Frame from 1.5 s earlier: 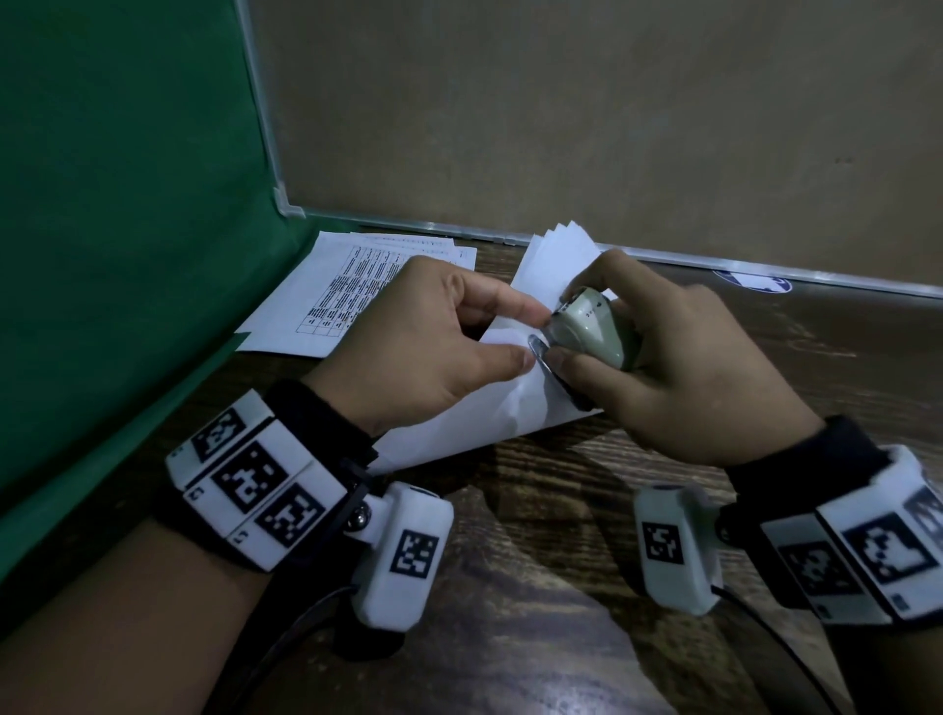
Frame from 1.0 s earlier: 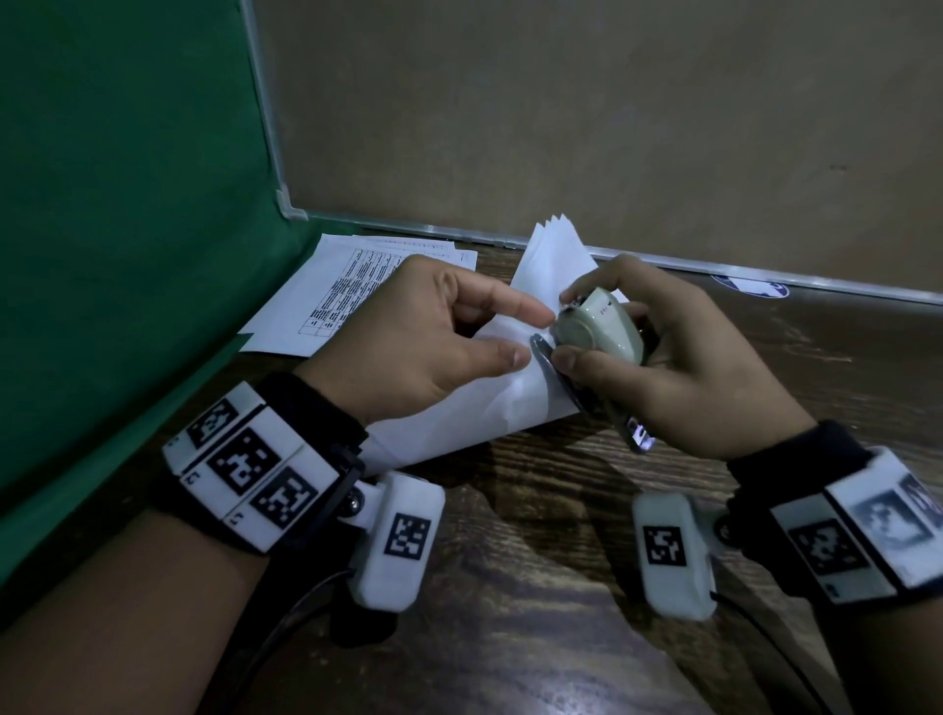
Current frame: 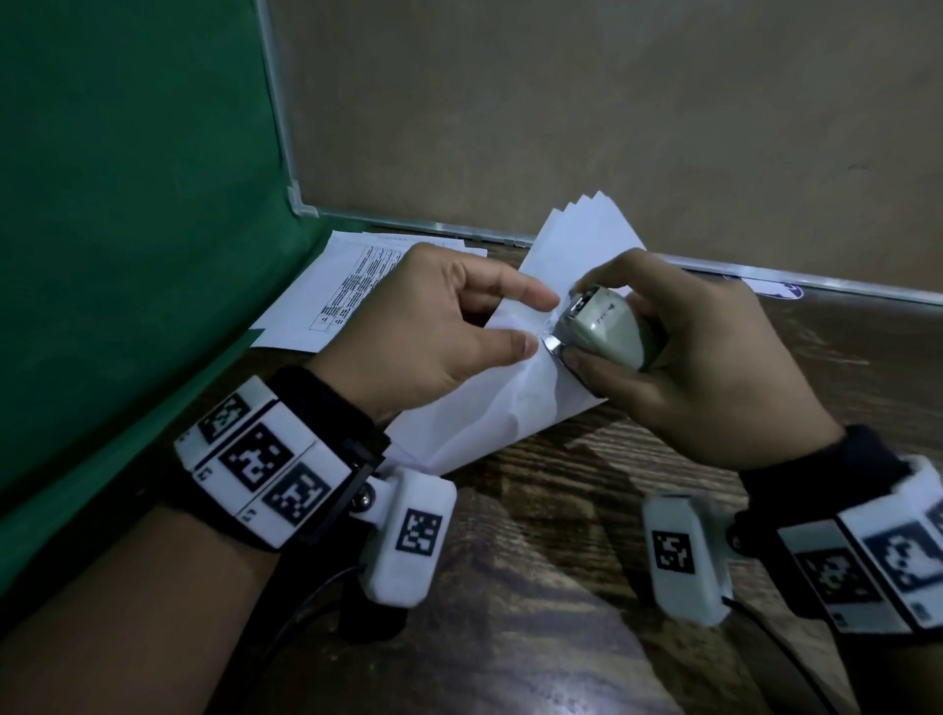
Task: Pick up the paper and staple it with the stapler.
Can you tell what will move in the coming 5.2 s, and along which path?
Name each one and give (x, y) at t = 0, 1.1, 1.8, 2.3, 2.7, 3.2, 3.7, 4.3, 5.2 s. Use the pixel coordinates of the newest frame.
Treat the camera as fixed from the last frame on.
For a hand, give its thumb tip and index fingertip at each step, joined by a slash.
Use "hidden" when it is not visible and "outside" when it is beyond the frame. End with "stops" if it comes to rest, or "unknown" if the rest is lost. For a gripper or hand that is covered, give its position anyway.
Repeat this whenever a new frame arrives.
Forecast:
pale green stapler: (604, 330) (612, 332) (604, 338) (714, 257) (733, 254) (764, 245) (617, 310) (612, 325) (609, 333)
set of printed table sheets: (530, 363) (534, 374) (521, 375) (531, 289) (473, 290) (473, 303) (546, 377) (571, 409) (579, 435)
left hand: (533, 345)/(551, 302) (544, 349)/(565, 307) (536, 353)/(549, 313) (483, 281)/(502, 226) (414, 147)/(415, 161) (377, 252)/(365, 246) (502, 320)/(524, 303) (523, 338)/(560, 326) (546, 363)/(572, 263)
right hand: (565, 344)/(585, 306) (573, 350)/(592, 313) (579, 357)/(578, 302) (673, 260)/(719, 222) (693, 248)/(738, 216) (719, 216)/(771, 194) (577, 328)/(579, 267) (568, 339)/(567, 278) (553, 345)/(583, 311)

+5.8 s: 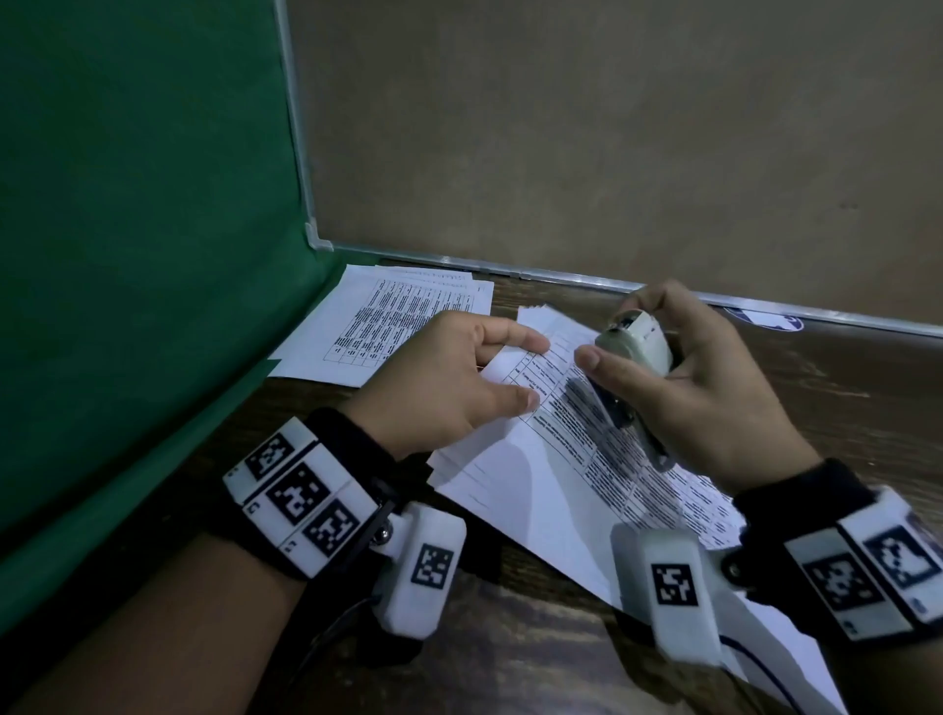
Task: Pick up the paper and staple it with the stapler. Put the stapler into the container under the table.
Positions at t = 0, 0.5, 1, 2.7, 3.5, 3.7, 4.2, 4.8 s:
pale green stapler: (637, 358) hidden hidden hidden (817, 443) stops
set of printed table sheets: (582, 464) hidden hidden hidden (533, 377) (524, 334) (555, 287) (568, 290)

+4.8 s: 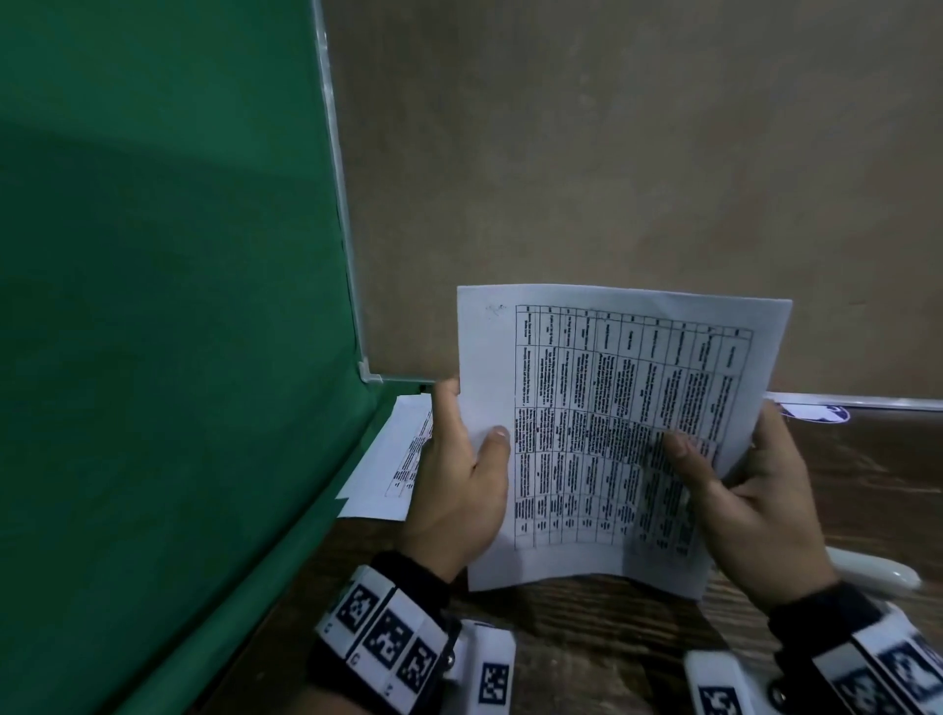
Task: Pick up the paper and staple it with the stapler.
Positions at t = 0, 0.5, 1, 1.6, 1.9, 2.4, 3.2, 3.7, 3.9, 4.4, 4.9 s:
pale green stapler: (869, 572) (869, 572) (774, 560) (700, 333) (665, 317) (685, 321) (659, 313) (681, 309) (682, 314) (663, 468) (718, 512)
set of printed table sheets: (607, 435) (604, 452) (548, 490) (571, 536) (574, 528) (588, 538) (588, 547) (591, 567) (589, 573) (531, 530) (516, 508)
left hand: (498, 420)/(484, 366) (491, 421)/(498, 408) (476, 445)/(481, 431) (518, 469)/(526, 442) (537, 469)/(543, 430) (541, 473)/(559, 438) (559, 472)/(565, 431) (556, 484)/(582, 451) (560, 490)/(584, 460) (469, 468)/(469, 454) (451, 469)/(441, 446)
right hand: (677, 444)/(698, 400) (675, 445)/(680, 410) (775, 576)/(813, 578) (669, 317)/(692, 289) (650, 289)/(670, 272) (670, 287)/(685, 274) (652, 279)/(658, 279) (655, 269)/(673, 279) (656, 275)/(673, 284) (656, 439)/(651, 455) (697, 487)/(733, 502)

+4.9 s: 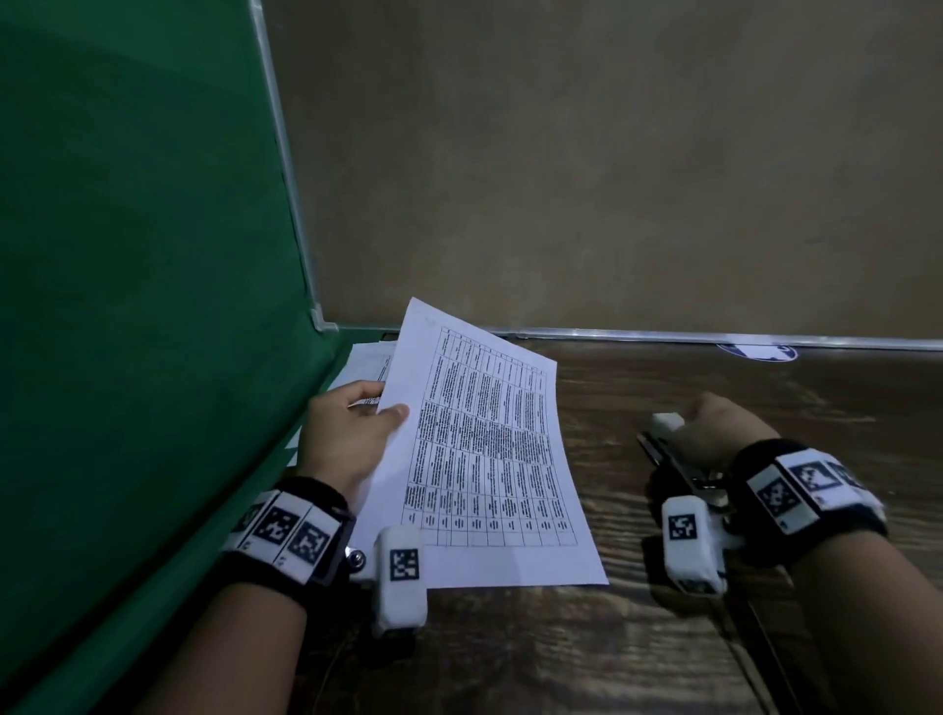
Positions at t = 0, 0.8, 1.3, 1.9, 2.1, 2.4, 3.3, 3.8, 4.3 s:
pale green stapler: (672, 445) (691, 450) (691, 450) (691, 450) (691, 450) (691, 450) hidden hidden hidden
set of printed table sheets: (474, 450) (411, 414) (421, 413) (404, 427) (378, 441) (388, 395) (495, 335) (488, 330) (470, 375)
stack of printed papers: (362, 366) (362, 366) (362, 366) (439, 354) (423, 358) (477, 275) (506, 191) hidden hidden
left hand: (406, 413)/(395, 390) (353, 389)/(313, 400) (378, 405)/(344, 410) (352, 421)/(325, 421) (327, 419)/(297, 409) (342, 383)/(335, 351) (435, 278)/(395, 255) (424, 308)/(396, 276) (381, 424)/(396, 399)
right hand: (653, 423)/(686, 436) (485, 416)/(489, 402) (460, 435)/(467, 398) (450, 439)/(455, 393) (458, 430)/(462, 400) (505, 384)/(528, 385) (554, 293)/(562, 275) (543, 307)/(543, 303) (524, 422)/(517, 412)

